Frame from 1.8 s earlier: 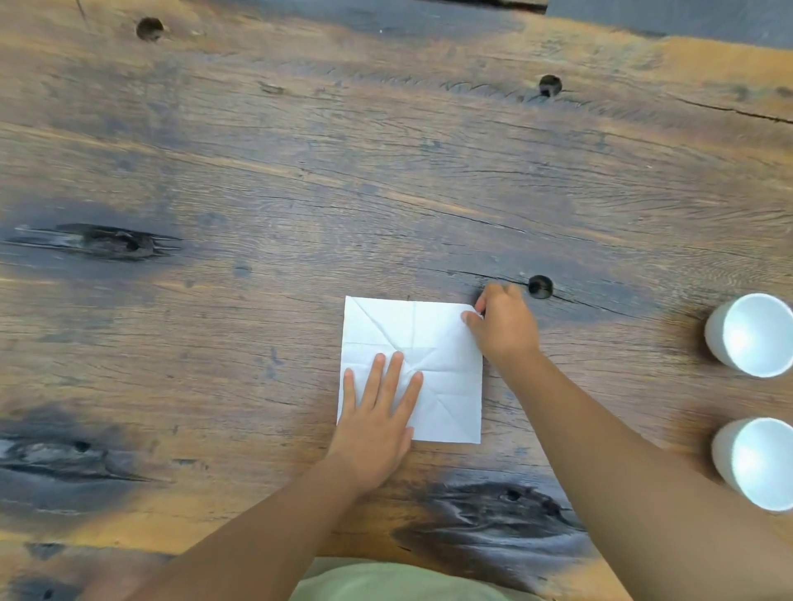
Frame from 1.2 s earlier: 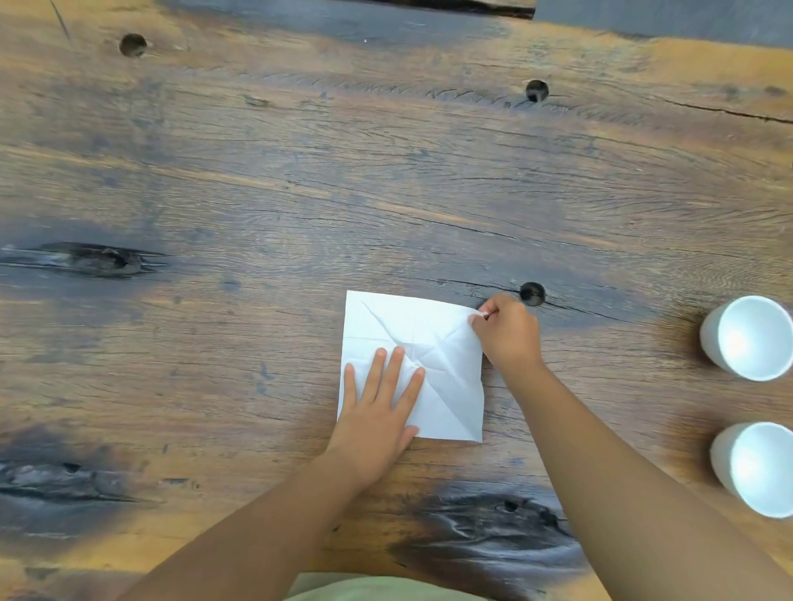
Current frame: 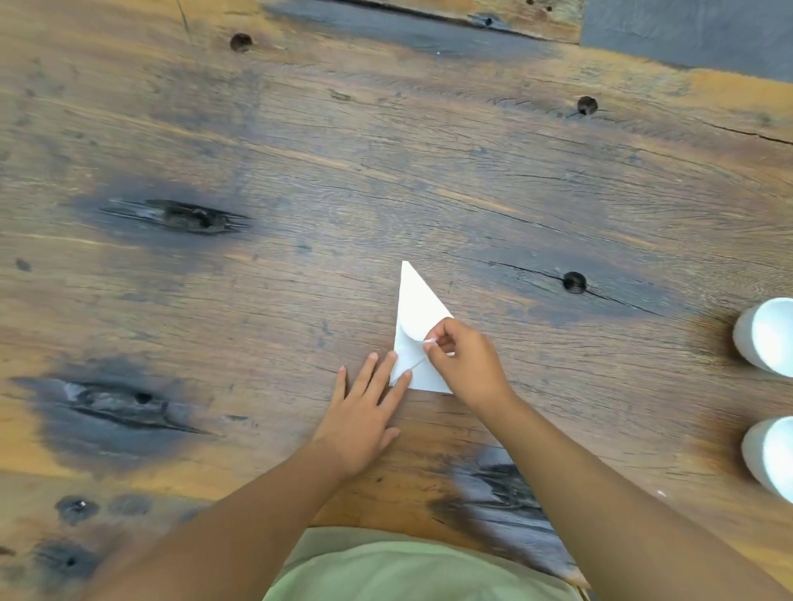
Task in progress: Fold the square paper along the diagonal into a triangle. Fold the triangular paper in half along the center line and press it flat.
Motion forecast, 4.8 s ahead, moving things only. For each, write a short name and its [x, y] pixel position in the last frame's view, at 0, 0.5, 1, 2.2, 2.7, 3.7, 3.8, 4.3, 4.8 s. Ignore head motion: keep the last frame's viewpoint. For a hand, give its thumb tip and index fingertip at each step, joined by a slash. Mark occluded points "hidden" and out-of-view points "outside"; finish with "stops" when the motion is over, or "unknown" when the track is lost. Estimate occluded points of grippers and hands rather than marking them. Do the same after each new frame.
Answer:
white sheet of paper: [423, 331] [436, 346] [434, 347] [445, 336] [443, 340] [451, 340] [444, 340] [434, 343] [433, 339]
left hand: [399, 424]/[406, 368] [382, 448]/[387, 387] [402, 364]/[391, 362] [445, 372]/[426, 314] [437, 376]/[441, 310] [436, 376]/[439, 309] [432, 376]/[435, 309] [423, 379]/[423, 314] [377, 384]/[361, 321]
right hand: [427, 345]/[429, 346] [408, 389]/[405, 363] [457, 390]/[451, 369] [458, 365]/[469, 313] [448, 366]/[454, 306] [484, 353]/[497, 308] [455, 366]/[462, 313] [439, 371]/[439, 315] [438, 367]/[438, 314]

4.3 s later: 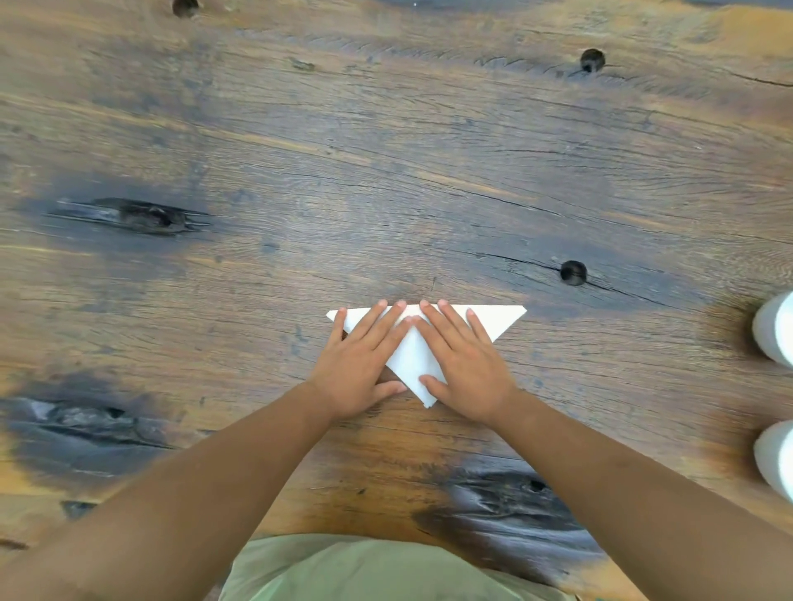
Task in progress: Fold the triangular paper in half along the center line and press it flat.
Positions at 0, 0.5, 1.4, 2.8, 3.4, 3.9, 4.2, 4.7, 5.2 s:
white sheet of paper: [419, 344] [417, 341] [436, 341] [427, 318] [433, 335] stops
left hand: [405, 386]/[404, 316] [356, 394]/[337, 325] [419, 372]/[407, 318] [414, 324]/[426, 300] [406, 331]/[401, 331] [404, 337]/[389, 328] [407, 337]/[388, 326] [414, 366]/[439, 298] [416, 365]/[439, 299]
right hand: [423, 376]/[422, 316] [422, 373]/[421, 315] [455, 365]/[466, 323] [448, 328]/[441, 325] [456, 319]/[457, 321] [454, 317]/[462, 305] [459, 325]/[464, 310] [439, 379]/[448, 312] [463, 396]/[470, 340]

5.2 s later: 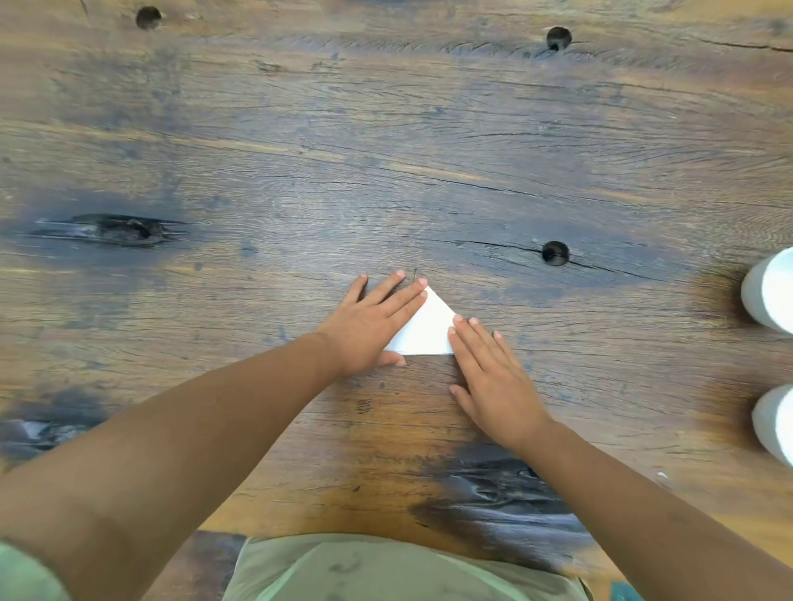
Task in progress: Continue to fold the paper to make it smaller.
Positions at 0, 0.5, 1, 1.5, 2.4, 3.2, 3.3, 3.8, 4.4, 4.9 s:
white sheet of paper: [421, 330] [429, 330] [429, 333] [414, 343] [409, 332] [414, 335] [421, 333] [428, 332] [427, 331] [392, 343]
left hand: [404, 358]/[421, 290] [403, 357]/[422, 288] [408, 363]/[415, 293] [409, 362]/[405, 295] [392, 391]/[386, 334] [387, 391]/[369, 358] [409, 372]/[384, 341] [426, 377]/[416, 322] [425, 377]/[412, 323] [367, 413]/[359, 361]
right hand: [452, 385]/[456, 328] [489, 413]/[490, 361] [474, 350]/[470, 322] [427, 354]/[417, 301] [424, 347]/[420, 294] [441, 346]/[441, 299] [451, 345]/[456, 304] [459, 349]/[480, 340] [468, 340]/[468, 343] [382, 384]/[397, 325]

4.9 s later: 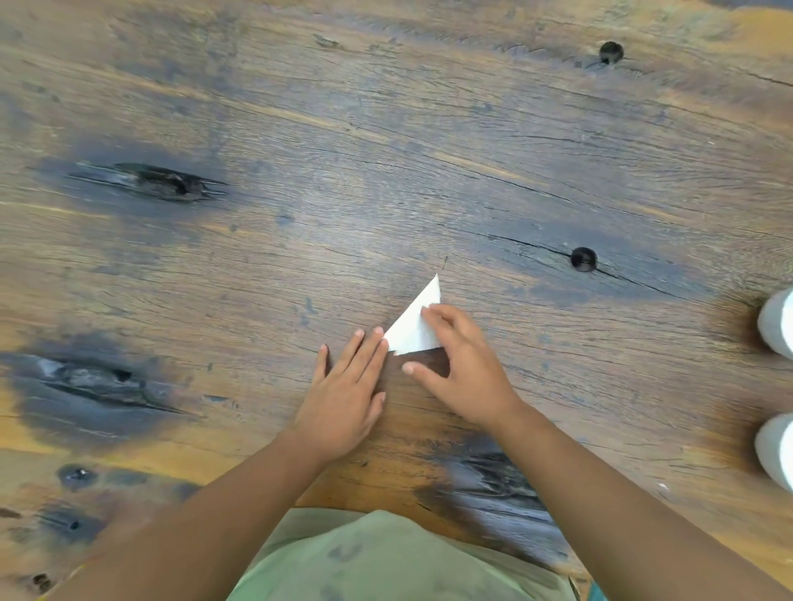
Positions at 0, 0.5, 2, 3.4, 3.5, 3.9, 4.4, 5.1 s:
white sheet of paper: [419, 323] [412, 322] [434, 334] [438, 333] [439, 333] [443, 333] [460, 348] [433, 333]
left hand: [383, 390]/[381, 340] [358, 401]/[365, 353] [399, 389]/[394, 334] [426, 387]/[426, 317] [424, 388]/[426, 316] [430, 367]/[429, 310] [469, 310]/[454, 262] [393, 327]/[376, 287]
right hand: [406, 361]/[425, 308] [415, 365]/[414, 318] [472, 385]/[473, 335] [439, 380]/[464, 327] [447, 389]/[473, 335] stops

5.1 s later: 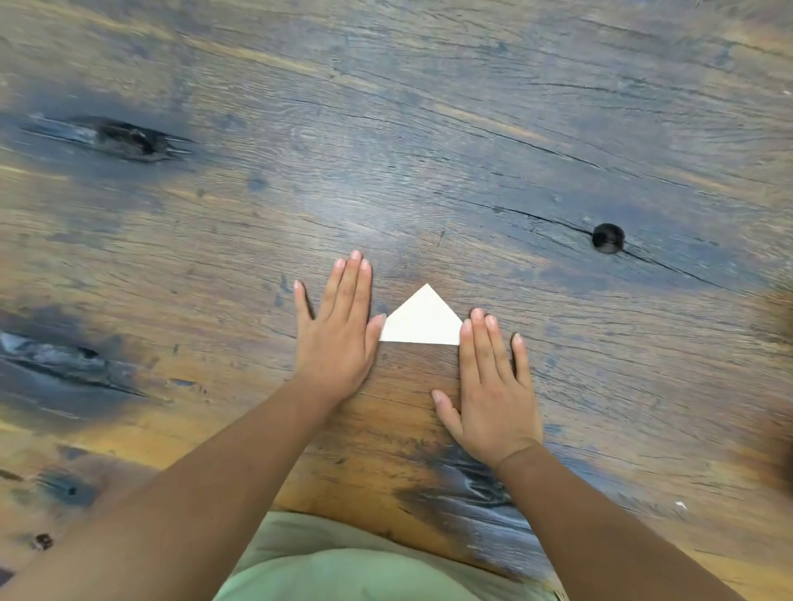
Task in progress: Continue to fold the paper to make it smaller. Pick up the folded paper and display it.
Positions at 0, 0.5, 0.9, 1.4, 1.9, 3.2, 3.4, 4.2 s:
white sheet of paper: [424, 320] [423, 319] [422, 321] [427, 325] [437, 311] hidden hidden hidden
left hand: [378, 312]/[361, 265] [382, 311]/[362, 261] [391, 312]/[380, 284] [407, 313]/[407, 309] [416, 306]/[416, 306] unknown
right hand: [438, 384]/[472, 324] [438, 382]/[470, 325] [453, 328]/[460, 299] [450, 316]/[453, 309] [447, 312]/[446, 283] unknown

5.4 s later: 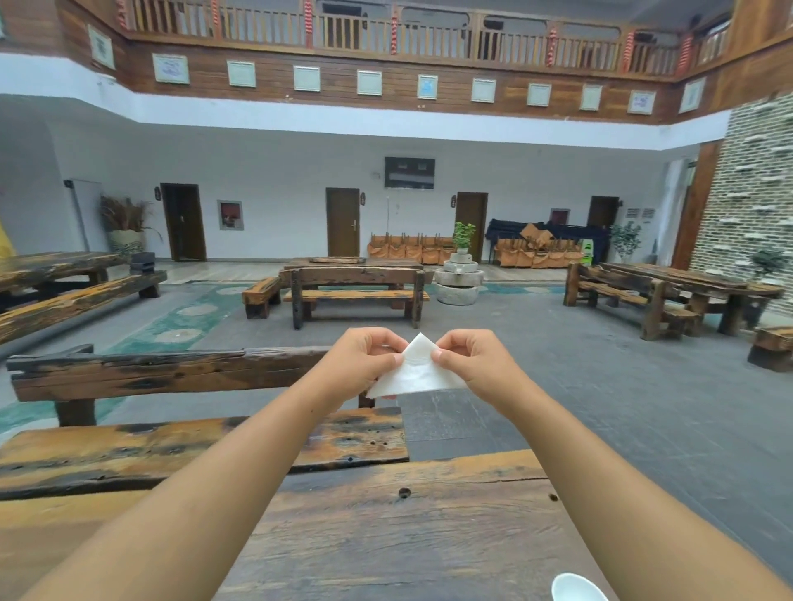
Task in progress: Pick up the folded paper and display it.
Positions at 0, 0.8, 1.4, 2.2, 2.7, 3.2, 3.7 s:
white sheet of paper: [418, 371] [572, 410] [571, 455] [546, 561] outside outside outside
left hand: [400, 358]/[411, 357] [557, 403]/[561, 401] [555, 447]/[560, 446] [531, 554]/[536, 552] outside outside outside
right hand: [433, 352]/[432, 363] [586, 396]/[584, 403] [582, 444]/[583, 451] [558, 553]/[560, 553] outside outside outside

